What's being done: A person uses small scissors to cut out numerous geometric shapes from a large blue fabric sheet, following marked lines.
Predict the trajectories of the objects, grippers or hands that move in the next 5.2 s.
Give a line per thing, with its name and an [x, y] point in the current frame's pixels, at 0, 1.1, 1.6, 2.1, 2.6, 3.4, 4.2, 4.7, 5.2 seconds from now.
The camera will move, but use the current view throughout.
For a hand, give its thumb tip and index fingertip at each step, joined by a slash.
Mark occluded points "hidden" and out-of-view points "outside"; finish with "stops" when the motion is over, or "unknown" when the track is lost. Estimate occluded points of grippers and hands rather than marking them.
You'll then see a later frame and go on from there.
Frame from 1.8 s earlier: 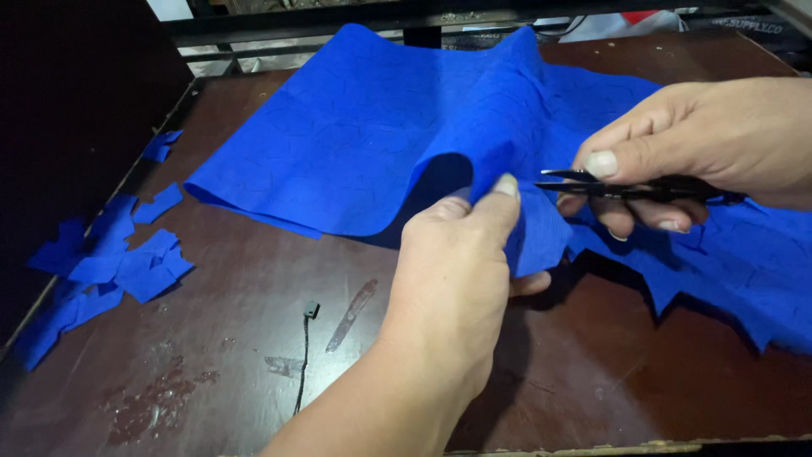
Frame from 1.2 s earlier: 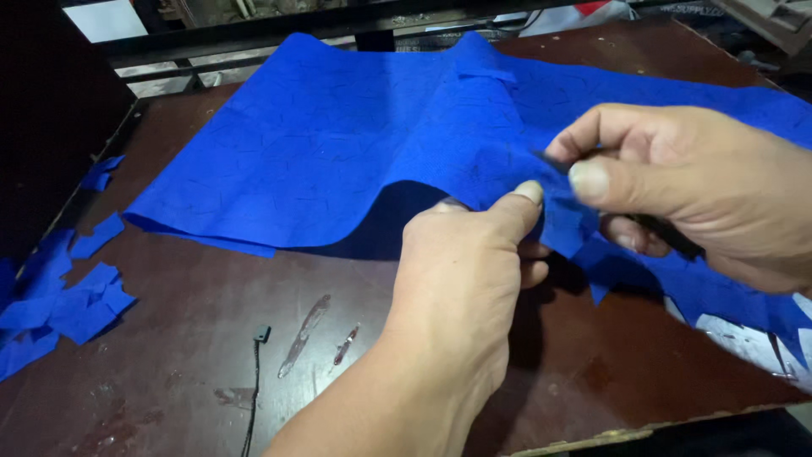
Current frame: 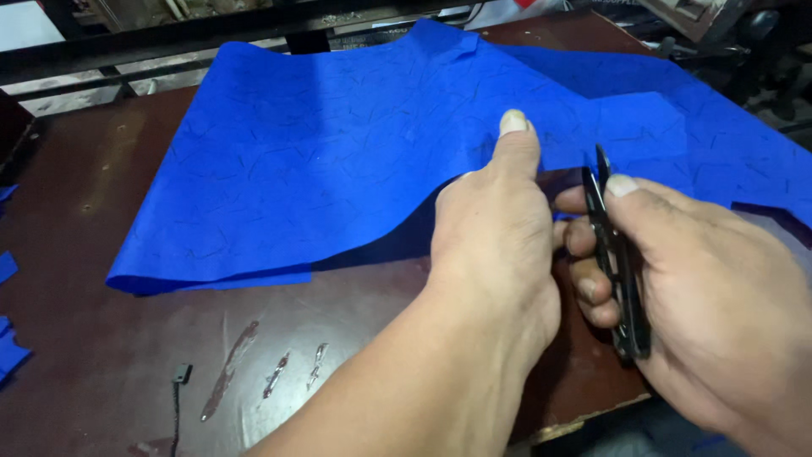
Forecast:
small black scissors: [615, 254] [624, 249] [631, 249] [630, 236] [632, 248] [625, 251] [615, 254] [612, 262] [624, 232]
large blue fabric sheet: [425, 146] [426, 160] [431, 158] [428, 161] [431, 159] [427, 162] [430, 160] [430, 164] [425, 155]
left hand: [510, 111]/[543, 175] [541, 137]/[591, 209] [552, 139]/[602, 217] [554, 143]/[605, 221] [539, 150]/[603, 230] [525, 151]/[564, 206] [527, 156]/[559, 200] [551, 168]/[584, 244] outside/[657, 146]
right hand: [609, 191]/[557, 205] [618, 184]/[596, 213] [622, 173]/[608, 214] [627, 163]/[622, 195] [620, 171]/[609, 203] [604, 174]/[587, 209] [586, 177]/[618, 200] [592, 185]/[583, 249] [594, 212]/[596, 235]

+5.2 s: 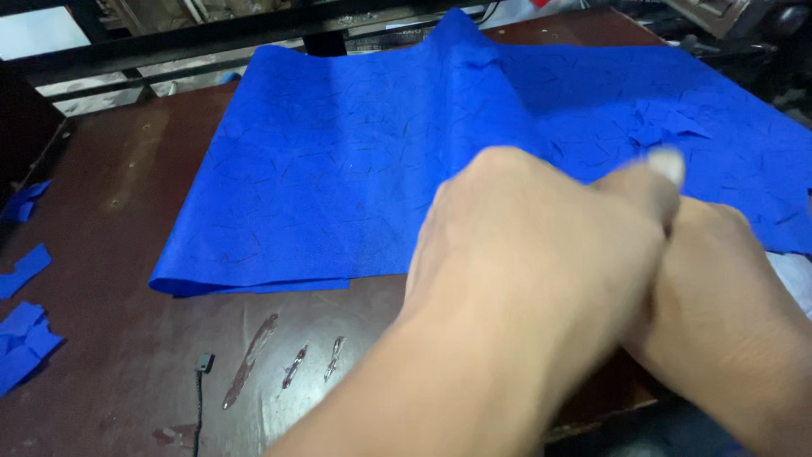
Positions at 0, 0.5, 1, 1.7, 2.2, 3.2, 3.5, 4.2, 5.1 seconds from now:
small black scissors: [653, 225] [668, 189] [686, 148] [559, 193] [592, 164] [598, 130] [635, 202] [594, 212] [584, 177]
large blue fabric sheet: [450, 146] [481, 117] [453, 132] [441, 136] [465, 144] [441, 147] [450, 139] [459, 138] [411, 163]
small blue fabric cutout: hidden hidden hidden hidden hidden hidden hidden [554, 194] [501, 180]
left hand: outside/[701, 125] [568, 189]/[549, 176] [496, 220]/[499, 226] [533, 226]/[502, 201] [612, 269]/[603, 263] [550, 205]/[553, 195] [538, 190]/[522, 193] [544, 167]/[546, 201] [432, 157]/[444, 126]
right hand: [618, 207]/[621, 230] [597, 203]/[594, 225] [656, 82]/[579, 135] [513, 135]/[494, 179] [584, 149]/[597, 200] [580, 78]/[551, 113] [615, 204]/[588, 194] [606, 215]/[577, 205] [520, 172]/[538, 143]

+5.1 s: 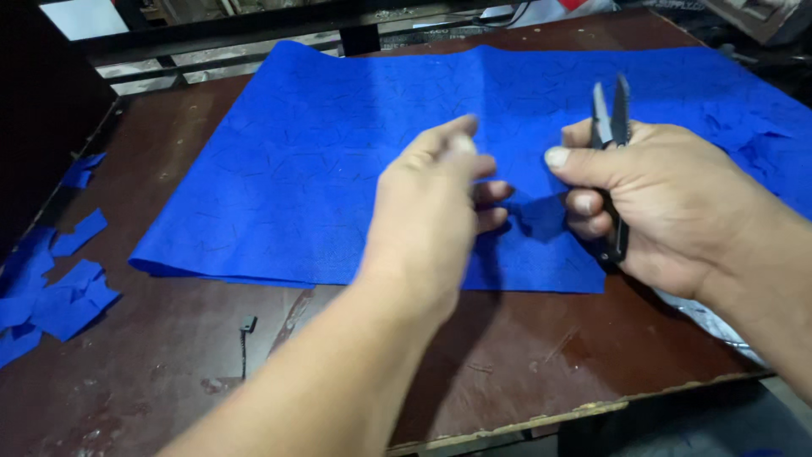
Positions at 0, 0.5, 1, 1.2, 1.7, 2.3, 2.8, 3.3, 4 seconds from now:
small black scissors: [614, 171] [600, 190] [572, 206] [571, 206] [571, 207] [571, 205] [574, 207] stops
small blue fabric cutout: [530, 171] [484, 140] [490, 136] [490, 136] [496, 139] [501, 137] [508, 143] [513, 148] [514, 144]
left hand: [468, 144]/[479, 117] [481, 150]/[457, 149] [484, 140]/[474, 154] [489, 143]/[472, 159] [496, 142]/[474, 162] [500, 147]/[481, 163] [509, 152]/[488, 167] [515, 158]/[499, 172] [512, 156]/[501, 170]
right hand: [550, 164]/[570, 136] [589, 127]/[531, 146] [548, 151]/[519, 185] [545, 150]/[517, 184] [547, 152]/[522, 186] [549, 154]/[549, 202] [550, 154]/[551, 197] [555, 155]/[548, 196] [553, 155]/[553, 204]

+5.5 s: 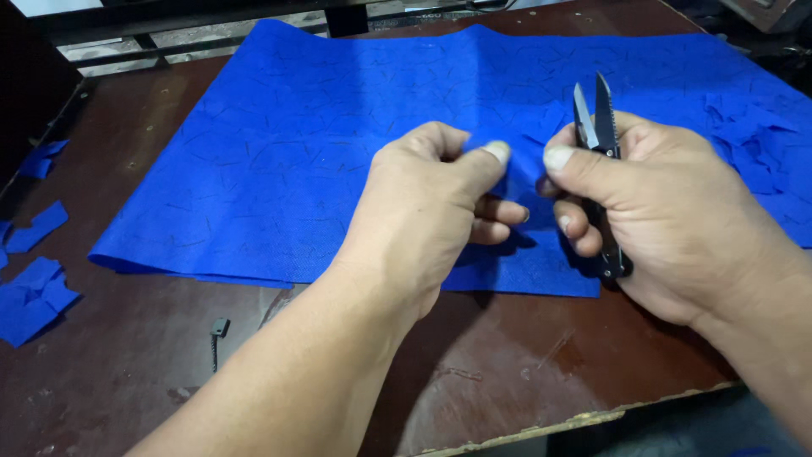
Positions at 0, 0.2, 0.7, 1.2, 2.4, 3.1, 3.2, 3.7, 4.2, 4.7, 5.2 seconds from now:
small black scissors: [601, 178] [600, 187] [565, 215] stops
small blue fabric cutout: [518, 165] [488, 144] [464, 133] [463, 132] [462, 130] [458, 129] [459, 127] [474, 133] [480, 134] stops
left hand: [499, 149]/[488, 159] [476, 140]/[468, 145] [457, 128]/[439, 126] [463, 127]/[447, 131] [463, 129]/[446, 144] [456, 127]/[437, 144] [457, 124]/[438, 137] [479, 136]/[458, 143] [483, 138]/[465, 142] [479, 139]/[462, 144] [485, 142]/[469, 140]
right hand: [549, 145]/[555, 150] [574, 127]/[541, 160] [545, 161]/[500, 191] [534, 154]/[497, 207] [533, 156]/[498, 209] [534, 159]/[500, 208] [532, 158]/[498, 208] [534, 154]/[503, 203] [534, 155]/[506, 201] [534, 156]/[508, 200] [528, 161]/[509, 203]

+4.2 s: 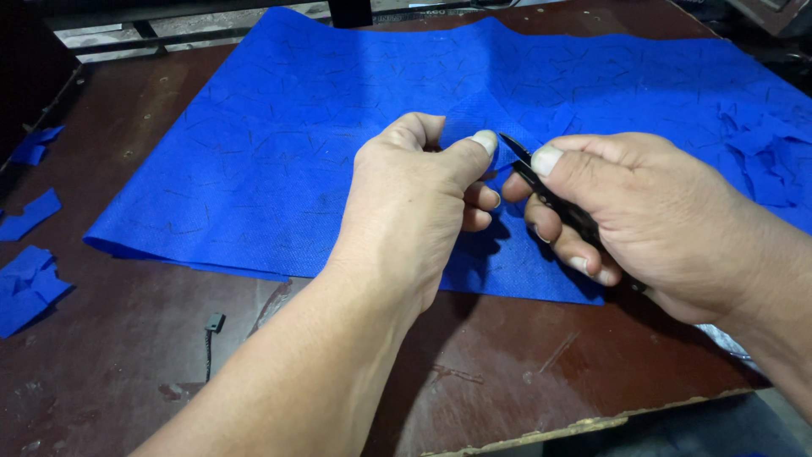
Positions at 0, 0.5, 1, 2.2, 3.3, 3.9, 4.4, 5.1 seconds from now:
small blue fabric cutout: [487, 129] [488, 129] [492, 130] [486, 132] [504, 135] [503, 145] [474, 122] [495, 124]
left hand: [491, 133]/[471, 137] [486, 134]/[469, 139] [493, 137]/[475, 135] [472, 122]/[462, 128] [483, 131]/[476, 133] [484, 148]/[478, 125] [481, 134]/[462, 137] [487, 121]/[467, 137]

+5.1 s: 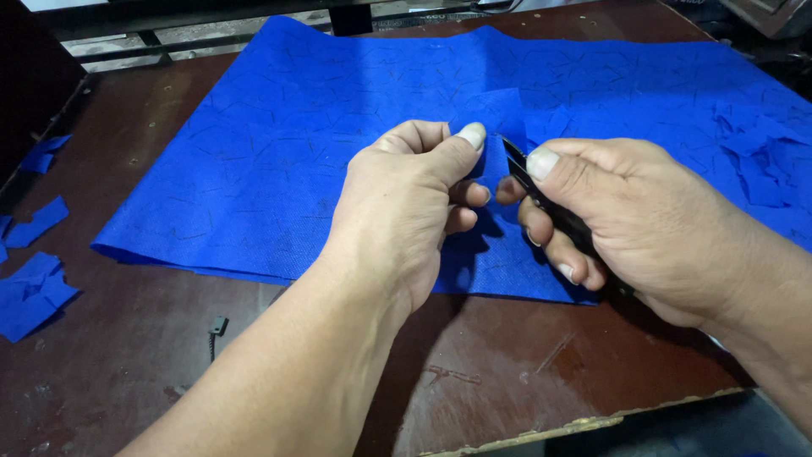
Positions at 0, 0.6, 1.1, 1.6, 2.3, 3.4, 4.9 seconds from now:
small black scissors: [561, 215] [562, 219] [561, 221] [570, 183] [562, 211] [559, 211] [613, 175]
small blue fabric cutout: [490, 129] [495, 136] [493, 133] [509, 179] [498, 136] [507, 134] [538, 176]
left hand: [482, 127]/[462, 143] [491, 131]/[469, 149] [488, 131]/[464, 148] [509, 144]/[499, 153] [488, 137]/[482, 137] [501, 135]/[495, 158] [536, 154]/[507, 167]
right hand: [534, 153]/[518, 210] [526, 155]/[532, 219] [525, 156]/[510, 207] [517, 198]/[522, 168] [535, 147]/[500, 198] [534, 149]/[506, 198] [550, 158]/[569, 137]

